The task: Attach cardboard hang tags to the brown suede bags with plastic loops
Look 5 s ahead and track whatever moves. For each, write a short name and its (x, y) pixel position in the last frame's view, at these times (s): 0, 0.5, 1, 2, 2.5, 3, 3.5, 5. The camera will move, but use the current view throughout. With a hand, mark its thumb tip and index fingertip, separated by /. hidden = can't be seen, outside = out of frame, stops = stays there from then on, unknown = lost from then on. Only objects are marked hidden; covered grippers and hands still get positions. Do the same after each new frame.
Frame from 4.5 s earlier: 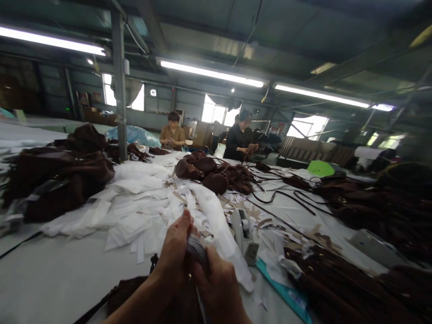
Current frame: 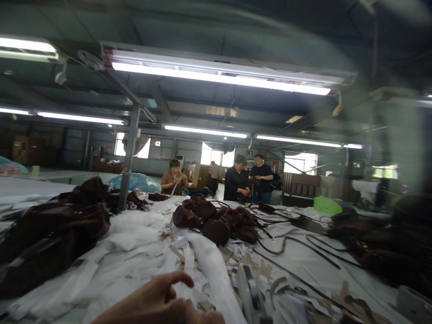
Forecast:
strap wrapped in white paper: hidden (159, 234) (151, 229) (175, 268) (172, 289) (168, 287) (169, 304) outside
left hand: (193, 293)/(193, 291) (163, 208)/(159, 211) (157, 205)/(152, 207) (192, 243)/(188, 248) (191, 252)/(187, 260) (189, 258)/(185, 261) (190, 268)/(186, 273) outside

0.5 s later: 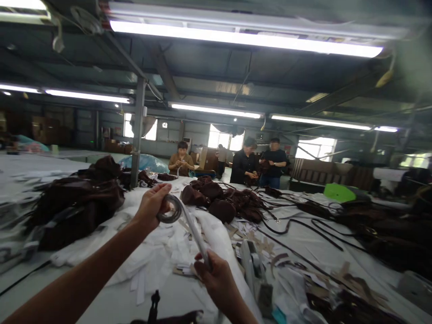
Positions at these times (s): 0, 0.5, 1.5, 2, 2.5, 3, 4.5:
strap wrapped in white paper: (171, 210) (164, 205) (187, 240) (185, 258) (182, 256) (182, 269) (190, 311)
left hand: (174, 185)/(170, 188) (168, 182)/(163, 185) (205, 219)/(199, 224) (202, 227)/(198, 235) (201, 233)/(197, 235) (201, 241)/(197, 245) (197, 288)/(187, 307)
right hand: (197, 260)/(198, 266) (210, 268)/(212, 248) (196, 233)/(197, 236) (190, 247)/(191, 249) unknown

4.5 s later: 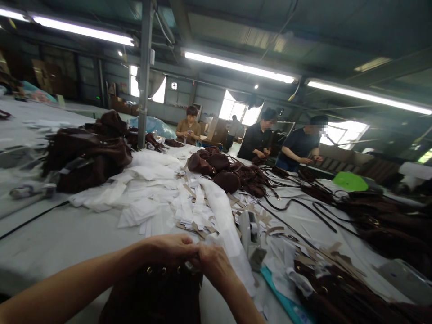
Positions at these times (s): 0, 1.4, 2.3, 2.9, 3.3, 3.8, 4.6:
strap wrapped in white paper: (193, 261) (181, 239) (191, 255) (177, 243) (169, 238) (169, 239) (170, 244)
long cardboard strip: hidden hidden hidden hidden hidden (204, 201) (199, 251)
cardboard strip with white backing: hidden hidden hidden hidden hidden (222, 203) (224, 239)
left hand: (202, 247)/(191, 259) (180, 223)/(175, 237) (180, 245)/(179, 260) (168, 233)/(167, 247) (164, 229)/(164, 243) (165, 229)/(165, 243) (168, 234)/(165, 248)
right hand: (191, 255)/(196, 253) (195, 242)/(199, 236) (189, 258)/(190, 267) (190, 252)/(191, 259) (194, 223)/(193, 226) (220, 201)/(224, 204) (224, 250)/(228, 252)

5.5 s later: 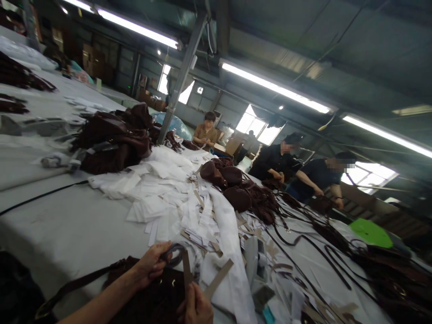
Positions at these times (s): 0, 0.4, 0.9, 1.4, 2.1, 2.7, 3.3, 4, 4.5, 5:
strap wrapped in white paper: (175, 255) (178, 260) (182, 263) (185, 263) (181, 268) (180, 275) (181, 281) (171, 271) (176, 267) (185, 265)
cardboard strip with white backing: (187, 269) (178, 268) (178, 255) (177, 253) (179, 258) (181, 262) (181, 267) (178, 263) (176, 260) (181, 263)
left hand: (174, 241)/(171, 252) (174, 252)/(170, 264) (177, 259)/(174, 269) (178, 255)/(174, 263) (180, 271)/(183, 271) (178, 274)/(180, 279) (177, 280)/(179, 286) (175, 285)/(178, 286) (179, 260)/(173, 267) (182, 253)/(176, 264)
right hand: (190, 282)/(182, 290) (179, 269)/(172, 280) (179, 263)/(172, 274) (179, 272)/(181, 268) (186, 267)/(178, 264) (181, 264)/(179, 268) (185, 270)/(180, 252) (178, 279)/(175, 278) (186, 268)/(179, 270) (187, 278)/(184, 264)

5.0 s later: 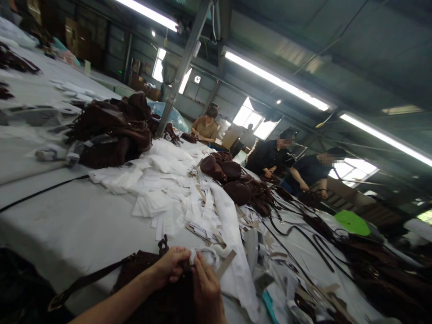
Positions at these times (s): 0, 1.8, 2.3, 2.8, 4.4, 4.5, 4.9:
left hand: (193, 248)/(187, 258) (192, 257)/(186, 264) (191, 254)/(187, 262) (191, 254)/(187, 262) (189, 250)/(187, 258) (189, 249)/(187, 258) (188, 259)/(187, 255)

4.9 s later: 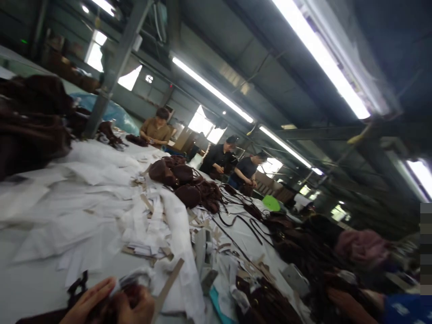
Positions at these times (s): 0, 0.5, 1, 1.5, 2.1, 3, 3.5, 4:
brown suede bag with gold eyelets: (59, 318) (59, 318) (59, 318) (59, 318) (59, 318) outside outside outside
strap wrapped in white paper: (132, 282) (129, 281) (138, 276) (146, 275) (129, 277) (133, 273) stops
left hand: (114, 289)/(118, 282) (117, 274)/(116, 288) (121, 281)/(120, 281) (127, 277)/(130, 261) (102, 287)/(106, 272) outside (43, 242)/(48, 242) (114, 259)/(116, 260)

